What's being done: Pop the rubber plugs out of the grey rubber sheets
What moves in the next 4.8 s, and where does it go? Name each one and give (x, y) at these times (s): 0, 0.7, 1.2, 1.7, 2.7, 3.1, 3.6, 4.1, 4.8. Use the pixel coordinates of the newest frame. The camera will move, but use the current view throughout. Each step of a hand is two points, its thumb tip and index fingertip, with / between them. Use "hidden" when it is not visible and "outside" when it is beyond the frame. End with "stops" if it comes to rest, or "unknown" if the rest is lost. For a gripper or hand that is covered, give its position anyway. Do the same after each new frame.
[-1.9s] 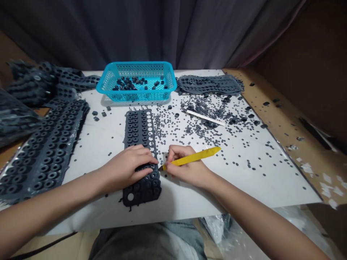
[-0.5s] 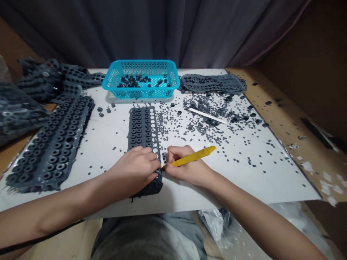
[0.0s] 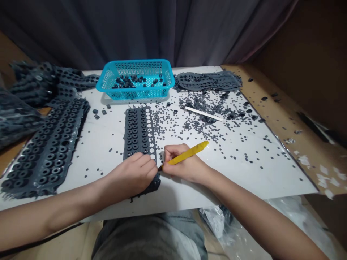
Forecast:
yellow craft knife: (184, 155) (185, 156) (184, 156) (184, 155) (188, 185) (174, 174) (173, 180) (172, 178) (170, 178)
left hand: (148, 169)/(147, 175) (147, 166)/(149, 170) (144, 166)/(146, 171) (146, 170)/(150, 169) (145, 170)/(145, 160) (147, 176)/(146, 164) (146, 178)/(148, 170) (140, 180)/(150, 179) (139, 179)/(149, 180)
right hand: (166, 167)/(169, 166) (166, 168)/(170, 167) (166, 169)/(171, 166) (165, 169)/(168, 166) (158, 174)/(158, 176) (155, 167)/(165, 166) (154, 175)/(164, 173) (154, 169)/(163, 174) (153, 169)/(162, 171)

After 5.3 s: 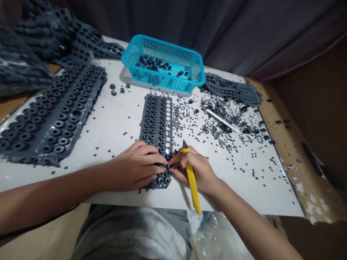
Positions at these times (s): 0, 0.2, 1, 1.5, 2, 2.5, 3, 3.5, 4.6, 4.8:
yellow craft knife: (191, 178) (192, 180) (193, 180) (227, 182) (211, 187) (209, 190) (210, 191) (209, 191) (216, 197) (214, 200)
grey rubber sheet with plugs: (157, 140) (156, 140) (156, 138) (157, 140) (159, 143) (159, 140) (159, 141) (159, 140) (163, 143) (163, 143)
small dark rubber plug: hidden hidden hidden hidden hidden hidden hidden (168, 176) (155, 160) (157, 159)
left hand: (154, 173)/(164, 172) (155, 173)/(163, 171) (154, 173)/(164, 172) (160, 172)/(160, 173) (166, 172)/(167, 173) (166, 172)/(163, 175) (168, 174)/(161, 177) (165, 168)/(162, 171) (158, 157)/(162, 159) (153, 167)/(161, 166)
right hand: (172, 169)/(183, 172) (173, 169)/(184, 172) (173, 170)/(186, 172) (197, 165)/(184, 166) (185, 175)/(180, 180) (185, 174)/(182, 183) (186, 176)/(183, 184) (186, 175)/(182, 184) (188, 184)/(181, 191) (187, 184)/(182, 193)

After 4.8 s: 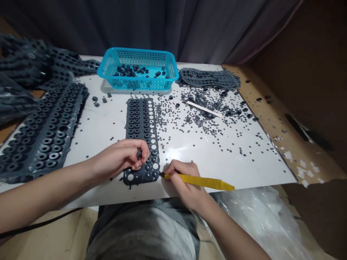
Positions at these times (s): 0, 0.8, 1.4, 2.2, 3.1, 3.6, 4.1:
small dark rubber plug: (155, 174) hidden hidden (142, 139) hidden hidden hidden
left hand: (136, 161)/(143, 159) (151, 176)/(151, 179) (151, 168)/(152, 171) (144, 131)/(149, 143) (115, 31)/(129, 44) (134, 79)/(136, 79) (145, 174)/(147, 175)

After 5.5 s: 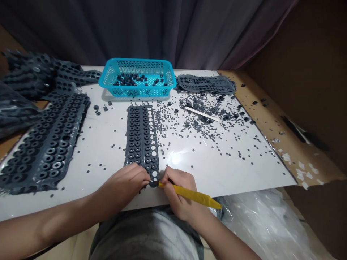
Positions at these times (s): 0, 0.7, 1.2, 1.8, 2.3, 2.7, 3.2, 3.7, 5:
yellow craft knife: (189, 194) (189, 194) (191, 193) (192, 194) (192, 191) (191, 180) (184, 178) (185, 180) (181, 176)
small dark rubber plug: (149, 174) (149, 174) (149, 174) (149, 174) (149, 174) hidden hidden hidden (136, 155)
left hand: (145, 179)/(148, 185) (142, 175)/(144, 181) (141, 174)/(145, 175) (140, 184)/(143, 183) (141, 180)/(142, 182) (147, 175)/(151, 173) (147, 175)/(147, 179) (143, 173)/(146, 177) (137, 150)/(140, 161)
right hand: (167, 182)/(166, 189) (167, 182)/(167, 190) (167, 182)/(167, 190) (167, 182)/(167, 189) (166, 181)/(166, 188) (165, 174)/(164, 180) (163, 170)/(165, 178) (164, 172)/(166, 179) (161, 167)/(163, 174)

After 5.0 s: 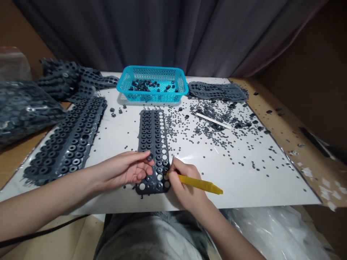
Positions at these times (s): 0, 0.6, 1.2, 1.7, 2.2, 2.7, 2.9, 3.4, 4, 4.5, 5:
small dark rubber plug: (159, 170) hidden hidden hidden (155, 161) (152, 156) (146, 158) (150, 158) hidden hidden hidden
left hand: (150, 152)/(153, 164) (159, 168)/(162, 167) (158, 171)/(158, 173) (159, 170)/(159, 173) (154, 164)/(157, 162) (154, 149)/(158, 154) (154, 149)/(151, 159) (159, 146)/(164, 156) (161, 164)/(164, 164) (156, 165)/(158, 167) (155, 158)/(158, 161)
right hand: (173, 172)/(175, 178) (173, 172)/(175, 179) (174, 172)/(175, 179) (175, 173)/(175, 179) (174, 173)/(175, 179) (172, 166)/(171, 172) stops

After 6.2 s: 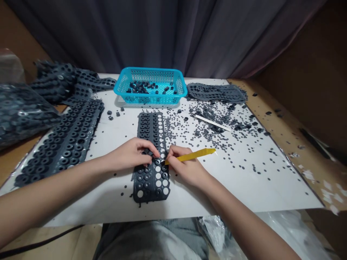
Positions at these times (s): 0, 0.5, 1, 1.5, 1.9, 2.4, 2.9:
yellow craft knife: (189, 157) (189, 159) (188, 158) (188, 159) (189, 153) (184, 149) (185, 150)
small dark rubber plug: (158, 162) (158, 162) (157, 162) (150, 153) (151, 151) (146, 150) hidden
left hand: (150, 161)/(158, 160) (157, 160)/(157, 166) (156, 161)/(156, 166) (149, 152)/(151, 155) (153, 146)/(153, 152) (149, 144)/(153, 147) (159, 158)/(161, 158)
right hand: (170, 157)/(172, 164) (170, 158)/(172, 165) (170, 159)/(173, 165) (169, 158)/(172, 166) (170, 152)/(168, 156) (168, 150)/(172, 158) (169, 151)/(172, 158)

